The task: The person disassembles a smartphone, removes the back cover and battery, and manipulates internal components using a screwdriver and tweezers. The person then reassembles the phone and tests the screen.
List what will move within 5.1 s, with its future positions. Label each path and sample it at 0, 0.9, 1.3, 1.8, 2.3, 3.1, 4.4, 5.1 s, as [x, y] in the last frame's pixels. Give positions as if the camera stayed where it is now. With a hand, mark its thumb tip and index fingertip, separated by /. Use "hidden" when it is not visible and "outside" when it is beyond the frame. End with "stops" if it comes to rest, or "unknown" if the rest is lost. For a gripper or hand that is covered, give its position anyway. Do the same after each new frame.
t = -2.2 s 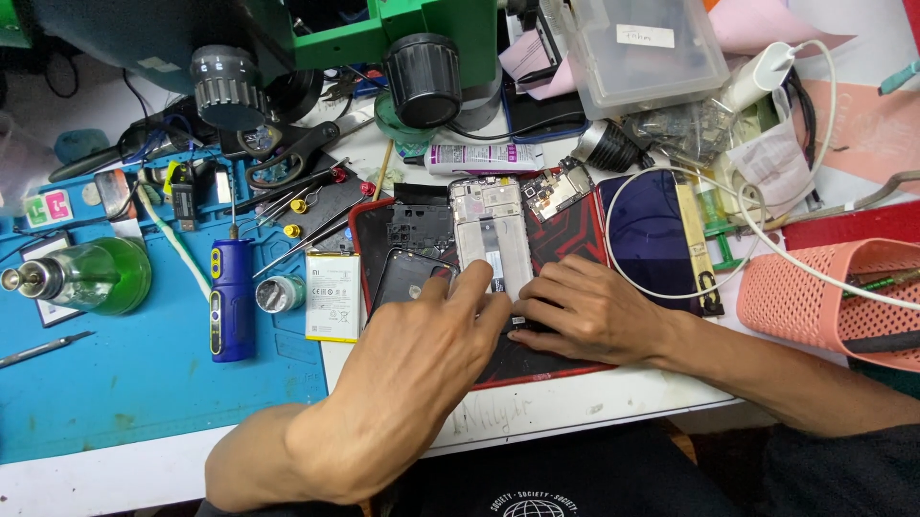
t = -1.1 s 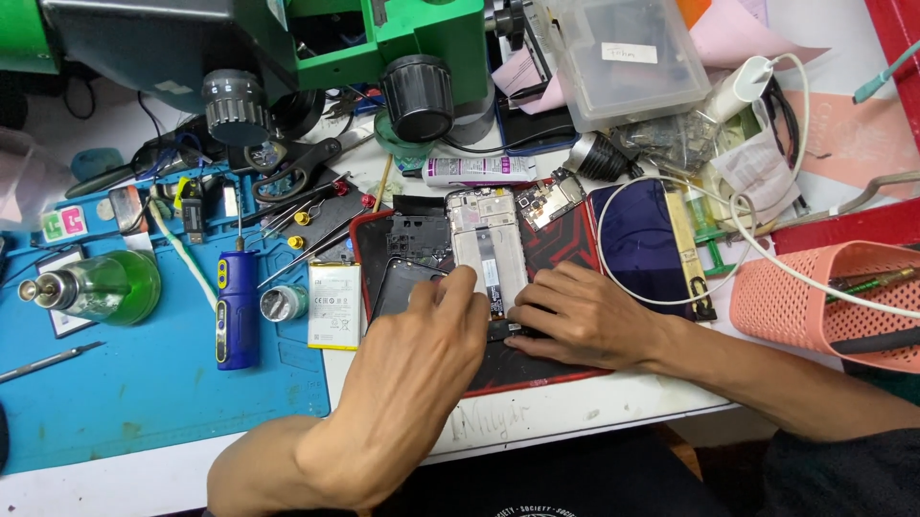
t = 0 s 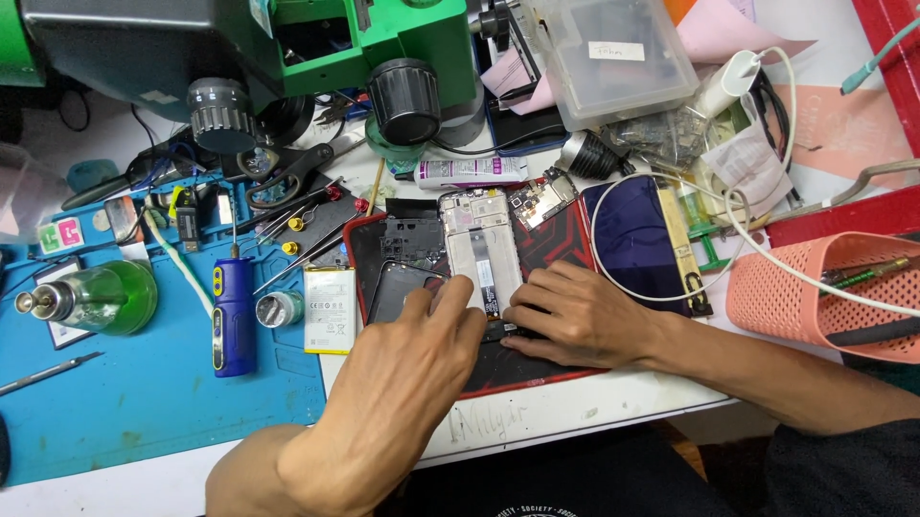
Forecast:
left hand: [423, 346]/[452, 338] [432, 324]/[455, 321] [447, 328]/[462, 329] [497, 334]/[502, 340] [519, 328]/[515, 334] [556, 344]/[572, 332] [490, 328]/[507, 320] [494, 318]/[497, 318]
right hand: [500, 339]/[513, 317] [500, 325]/[515, 315] [500, 346]/[506, 308] [509, 340]/[538, 318] [525, 330]/[532, 317] [532, 320]/[542, 324] [522, 299]/[527, 293] [519, 310]/[529, 300]

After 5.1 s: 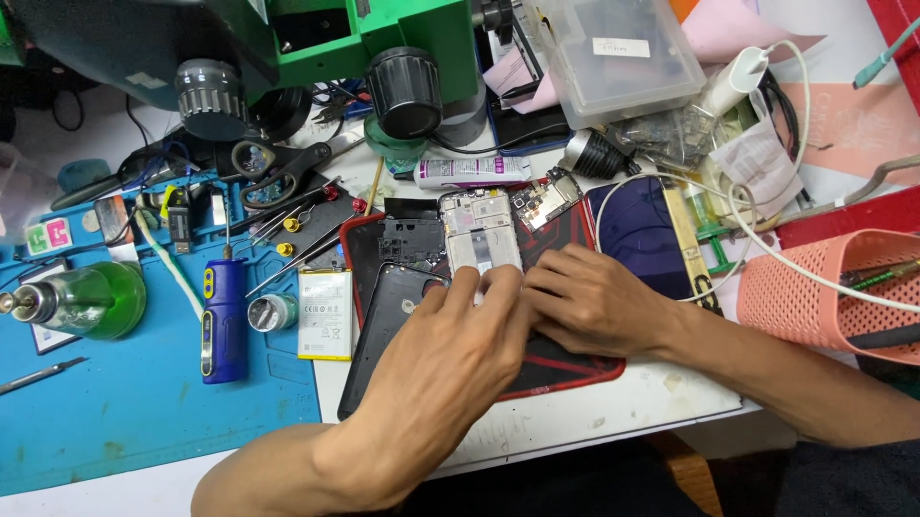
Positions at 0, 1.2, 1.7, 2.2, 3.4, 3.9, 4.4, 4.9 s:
left hand: [496, 317]/[499, 317] [439, 323]/[467, 314] [442, 329]/[461, 325] [467, 321]/[471, 326] [526, 339]/[531, 334] [507, 321]/[511, 311] [495, 323]/[519, 303] [473, 322]/[483, 321]
right hand: [520, 311]/[530, 302] [518, 316]/[520, 300] [521, 306]/[541, 300] [521, 338]/[528, 304] [536, 320]/[535, 305] [520, 336]/[532, 293] [514, 340]/[539, 300] [533, 315]/[535, 302]

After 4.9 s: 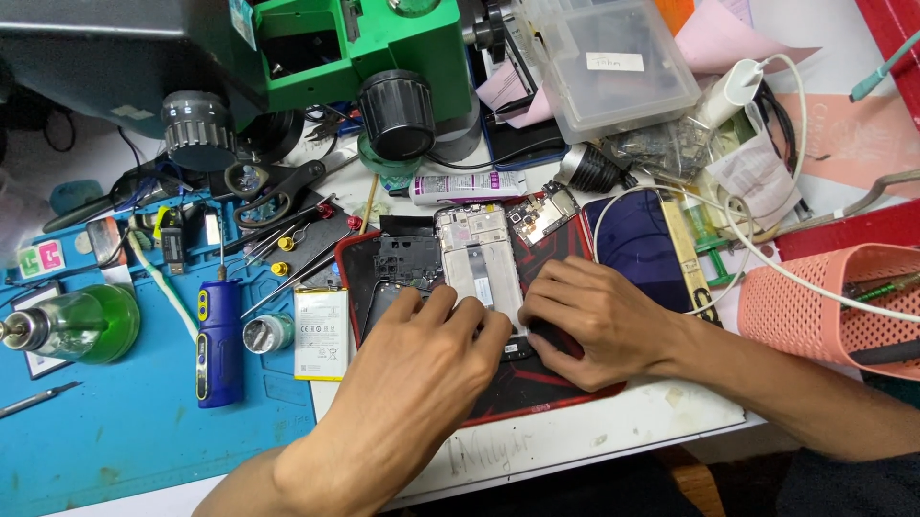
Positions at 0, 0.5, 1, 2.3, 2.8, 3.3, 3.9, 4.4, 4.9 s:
left hand: [467, 343]/[477, 342] [468, 350]/[478, 346] [500, 330]/[499, 345] [467, 334]/[474, 345] [456, 367]/[458, 376] [490, 359]/[489, 376] [502, 358]/[500, 354] stops
right hand: [527, 333]/[529, 320] [534, 332]/[531, 323] [535, 331]/[535, 317] [519, 330]/[525, 321] [520, 356]/[525, 330] [518, 355]/[526, 329] [519, 350]/[527, 329] stops

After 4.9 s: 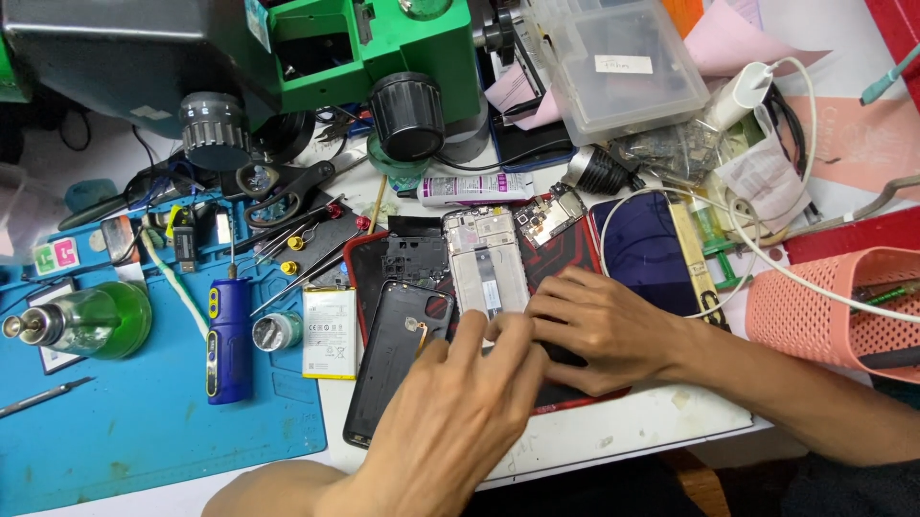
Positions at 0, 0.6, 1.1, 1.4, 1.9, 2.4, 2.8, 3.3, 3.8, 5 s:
small black phone speaker cover: hidden [523, 348] [516, 355] [520, 355] [508, 353] [505, 355] [501, 356] [499, 355] [498, 356] hidden
left hand: [509, 369]/[507, 360] [487, 366]/[486, 374] [456, 360]/[468, 369] [467, 357]/[476, 361] [450, 370]/[457, 373] [456, 354]/[467, 345] [440, 344]/[446, 358] [440, 346]/[445, 351] [419, 374]/[451, 339] [508, 389]/[518, 396]

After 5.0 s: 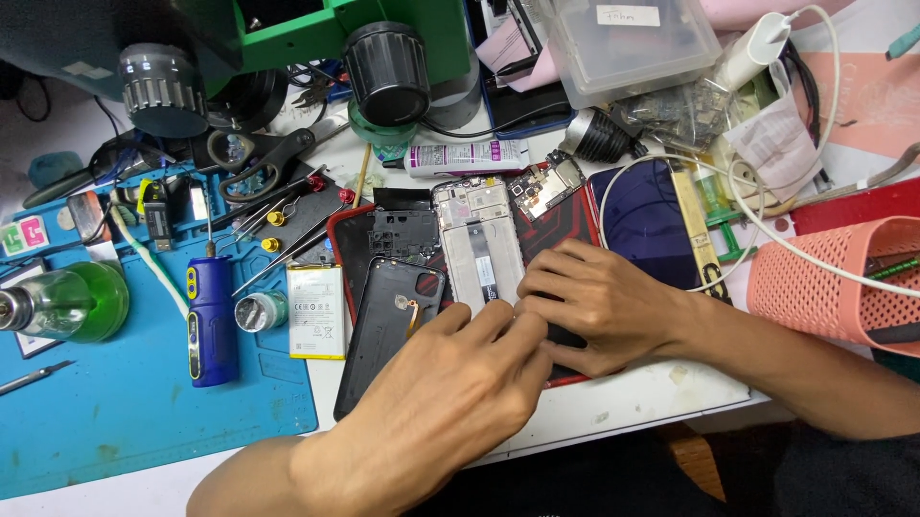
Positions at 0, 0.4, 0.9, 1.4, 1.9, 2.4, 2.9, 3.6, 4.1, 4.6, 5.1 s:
left hand: [506, 369]/[517, 376] [527, 349]/[518, 365] [532, 346]/[531, 367] [496, 331]/[498, 334] [534, 369]/[536, 365] [520, 338]/[513, 329] [502, 350]/[496, 355] [504, 365]/[508, 357] [481, 365]/[489, 365] [451, 348]/[472, 348] [455, 333]/[471, 332]

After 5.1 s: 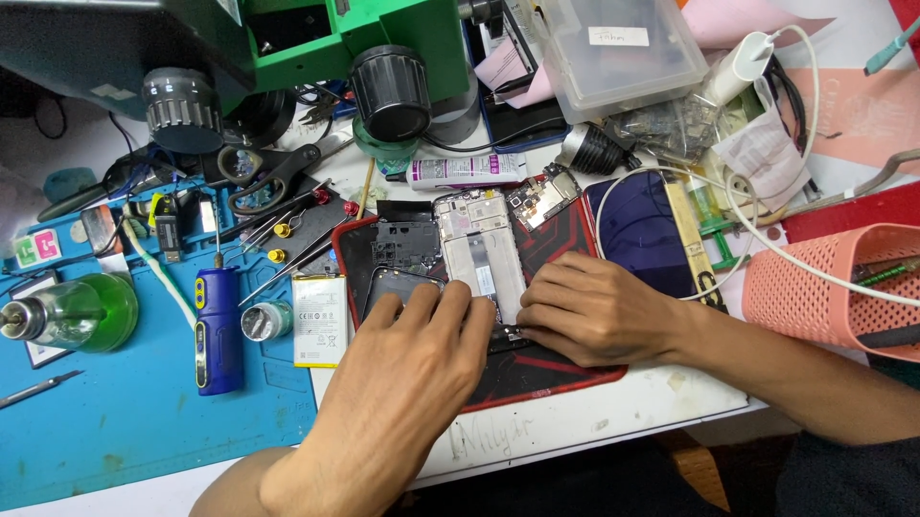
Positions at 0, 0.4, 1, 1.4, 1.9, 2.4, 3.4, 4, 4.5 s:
small black phone speaker cover: [505, 340] [510, 337] [526, 332] [527, 333] [529, 333] [522, 335] [494, 335] stops
thin silver screwdriver: hidden hidden hidden hidden hidden hidden hidden [371, 224] [371, 249]
left hand: [451, 336]/[466, 336] [460, 347]/[470, 352] [482, 349]/[486, 359] [498, 359]/[497, 369] [498, 358]/[497, 371] [474, 355]/[481, 361] [345, 287]/[370, 277] [362, 277]/[366, 273] [409, 308]/[414, 296]
right hand: [513, 328]/[523, 320] [507, 352]/[529, 320] [517, 347]/[530, 320] [517, 344]/[533, 319] [519, 347]/[535, 320] [516, 354]/[533, 320] [513, 344]/[527, 315] stops

